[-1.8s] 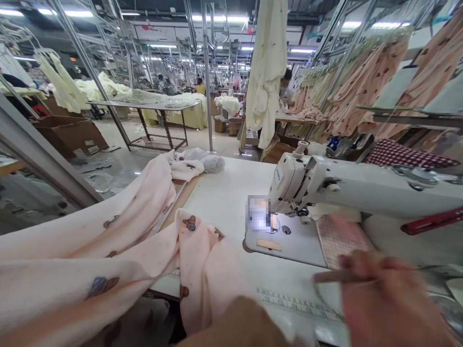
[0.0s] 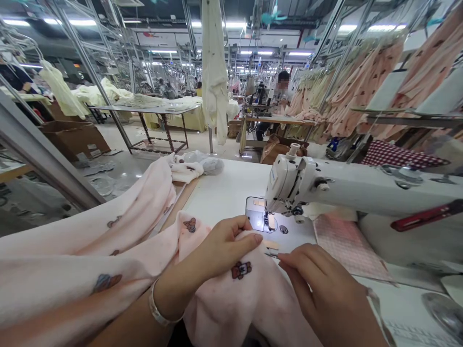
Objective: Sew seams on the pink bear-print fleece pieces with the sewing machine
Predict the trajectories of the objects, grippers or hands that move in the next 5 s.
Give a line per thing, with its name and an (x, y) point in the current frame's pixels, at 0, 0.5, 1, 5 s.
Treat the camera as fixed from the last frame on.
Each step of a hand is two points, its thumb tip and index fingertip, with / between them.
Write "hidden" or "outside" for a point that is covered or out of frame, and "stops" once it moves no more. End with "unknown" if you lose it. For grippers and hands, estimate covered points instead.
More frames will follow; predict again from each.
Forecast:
pink bear-print fleece garment: (192, 265) (191, 266) (189, 266) (186, 235)
left hand: (261, 235)/(251, 242) (259, 235)/(248, 244) (258, 234)/(249, 244) (258, 236)/(260, 239)

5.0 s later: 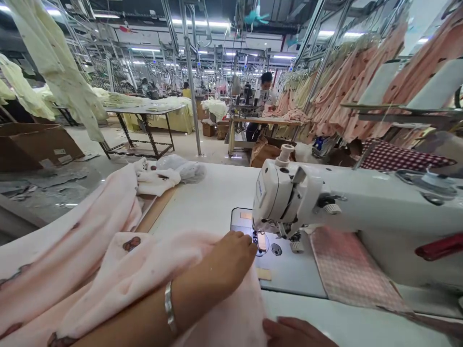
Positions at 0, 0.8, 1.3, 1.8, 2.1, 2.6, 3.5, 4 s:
pink bear-print fleece garment: (145, 275) (156, 262) (160, 259) (170, 259) (176, 251) (173, 248) (162, 244) (138, 287)
left hand: (245, 262)/(248, 266) (260, 290)/(261, 253) (263, 281)/(259, 262) (258, 290)/(266, 269) (256, 278)/(262, 273) (253, 259)/(259, 256) (251, 244)/(250, 246) (245, 291)/(258, 294)

